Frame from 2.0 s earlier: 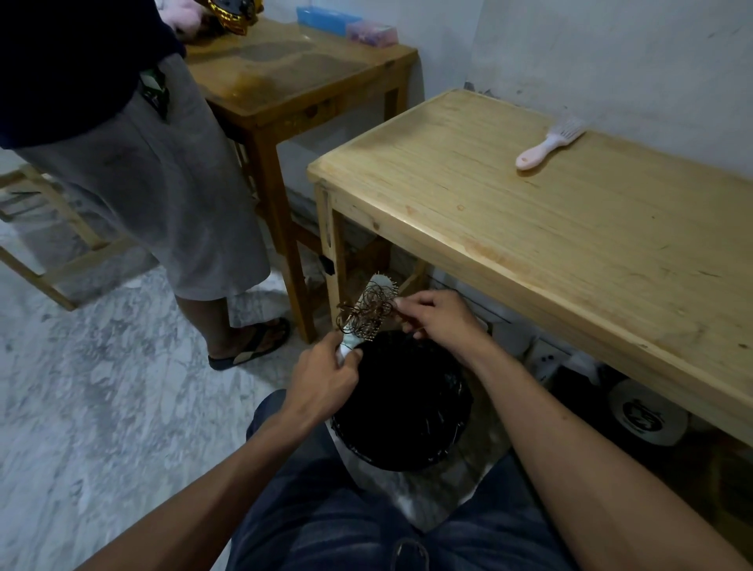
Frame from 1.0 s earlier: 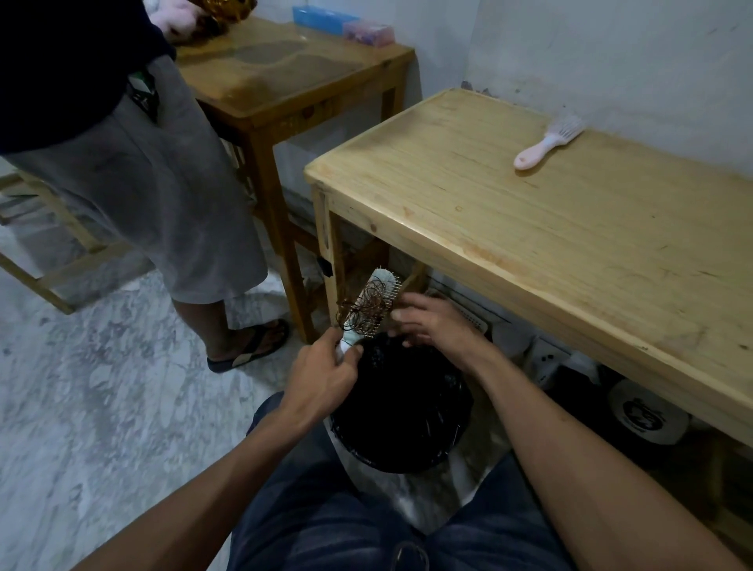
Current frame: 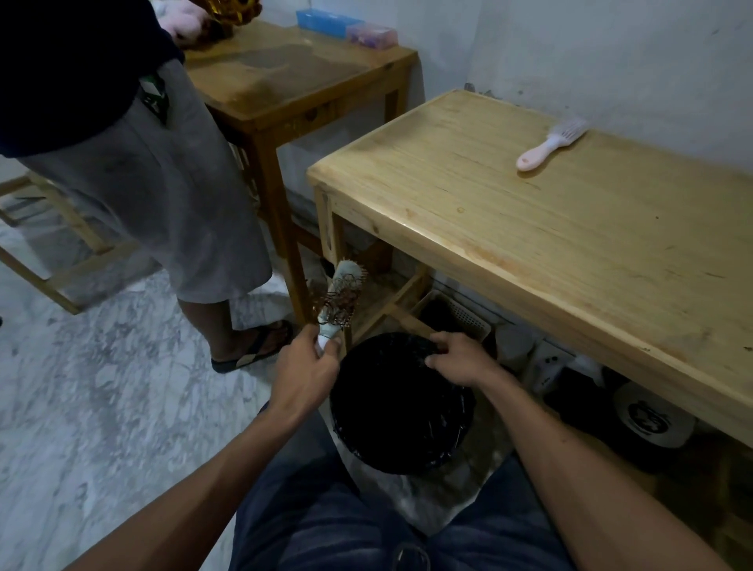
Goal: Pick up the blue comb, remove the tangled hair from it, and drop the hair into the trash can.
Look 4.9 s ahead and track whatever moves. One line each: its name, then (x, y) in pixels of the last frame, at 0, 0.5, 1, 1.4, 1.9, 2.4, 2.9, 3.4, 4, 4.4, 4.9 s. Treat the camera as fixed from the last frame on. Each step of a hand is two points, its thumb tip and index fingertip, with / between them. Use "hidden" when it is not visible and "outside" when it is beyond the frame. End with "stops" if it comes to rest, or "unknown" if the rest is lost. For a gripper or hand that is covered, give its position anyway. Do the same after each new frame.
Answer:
light blue hairbrush: (337, 308) (356, 317) (331, 306) (359, 317) (323, 310) (355, 314) (369, 329) (342, 333) (355, 313) (374, 311) (365, 306)
tangled brown hair: (338, 305) (362, 314) (332, 302) (368, 315) (326, 304) (360, 307) (383, 317) (353, 324) (362, 308) (384, 307) (372, 302)
left hand: (335, 334)/(334, 343) (354, 344)/(353, 350) (333, 329)/(333, 343) (356, 341)/(355, 345) (331, 334)/(334, 346) (355, 339)/(354, 350) (367, 350)/(362, 355) (342, 356)/(339, 362) (353, 339)/(351, 343) (369, 339)/(363, 339) (361, 334)/(356, 337)
right hand: (426, 357)/(423, 339) (406, 313)/(405, 319) (451, 358)/(455, 368) (383, 325)/(379, 297) (434, 328)/(428, 327) (421, 328)/(417, 309) (375, 331)/(374, 286) (405, 301)/(403, 298) (436, 367)/(424, 348) (385, 333)/(384, 333) (415, 359)/(417, 367)

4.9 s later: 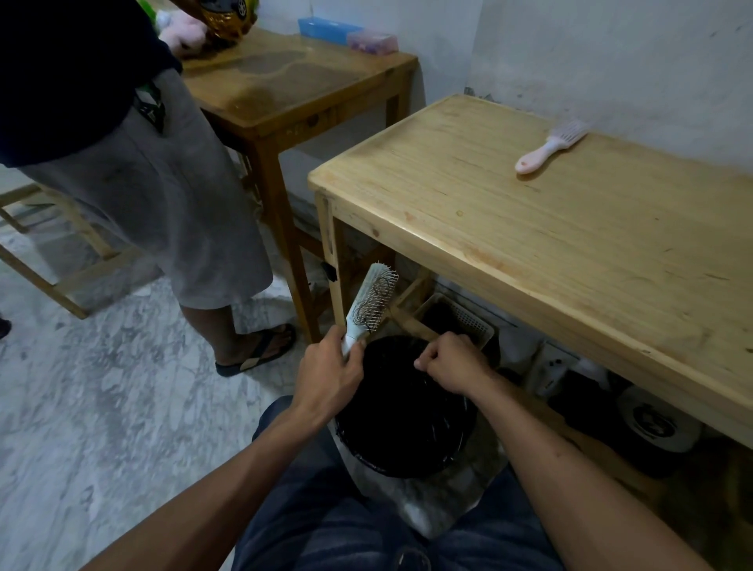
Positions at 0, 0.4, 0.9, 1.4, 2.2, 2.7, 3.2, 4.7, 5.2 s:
light blue hairbrush: (366, 310) (364, 309) (379, 332) (364, 324) (383, 325) (363, 325) (378, 323) (389, 330) (383, 325)
left hand: (362, 338)/(358, 340) (359, 337)/(353, 339) (369, 355)/(362, 346) (356, 350)/(351, 353) (378, 354)/(371, 346) (356, 352)/(352, 354) (368, 351)/(362, 347) stops
right hand: (417, 363)/(418, 370) (434, 368)/(440, 373) (396, 311)/(400, 321) (433, 356)/(421, 343) (386, 338)/(392, 339) (432, 335)/(429, 342) (398, 327)/(394, 327) (387, 331)/(390, 349) (407, 314)/(408, 326)

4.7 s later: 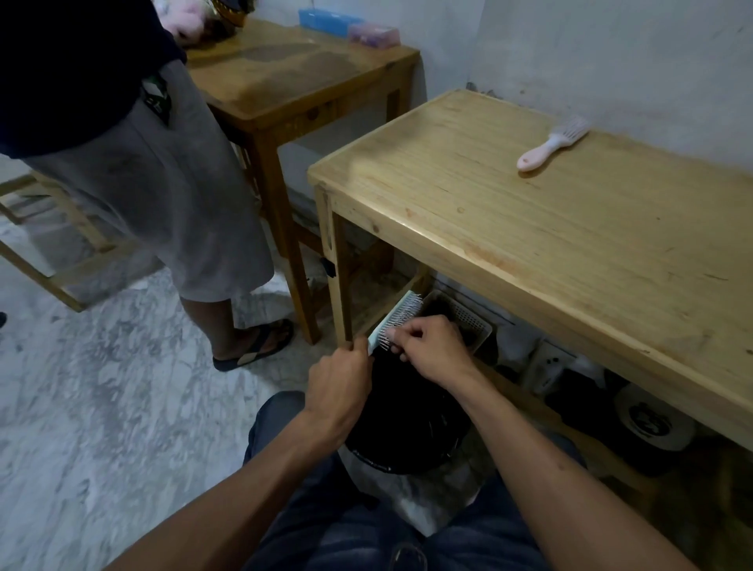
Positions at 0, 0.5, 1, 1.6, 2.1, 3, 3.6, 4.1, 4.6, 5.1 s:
light blue hairbrush: (387, 326) (382, 322) (383, 320) (373, 308) (396, 311) (388, 298) (382, 314) (379, 322) (376, 326) (373, 332)
left hand: (370, 352)/(364, 340) (371, 346)/(361, 335) (369, 346)/(360, 336) (361, 336)/(352, 334) (380, 340)/(373, 331) (367, 322)/(365, 299) (371, 343)/(358, 346) (360, 347)/(346, 357) (361, 356)/(349, 360) (342, 365)/(345, 354)
right hand: (385, 328)/(389, 346) (406, 311)/(407, 322) (416, 308)/(411, 328) (432, 325)/(429, 341) (390, 345)/(387, 332) (408, 326)/(403, 325) (407, 325)/(405, 316) (431, 327)/(423, 334) (403, 301)/(400, 306) (398, 303)/(403, 305)

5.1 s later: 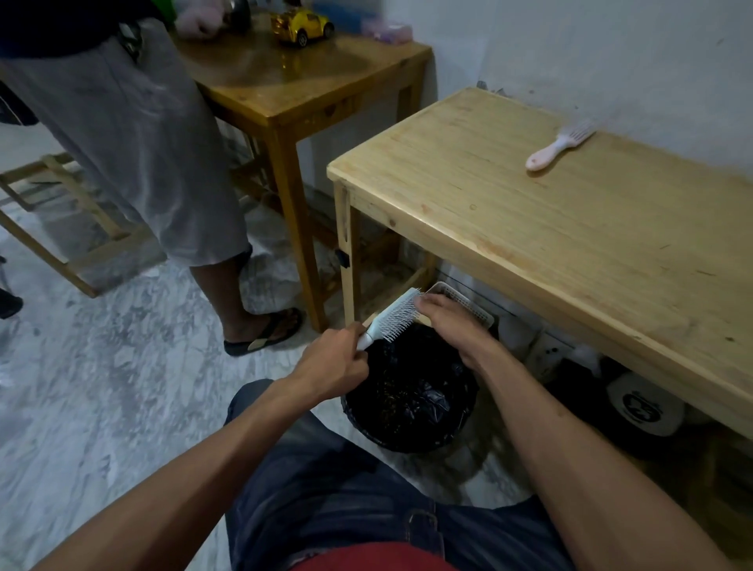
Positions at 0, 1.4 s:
light blue hairbrush: (389, 319) (550, 126)
left hand: (361, 349)/(362, 339) (508, 177)/(500, 149)
right hand: (412, 292)/(416, 295) (610, 93)/(597, 107)

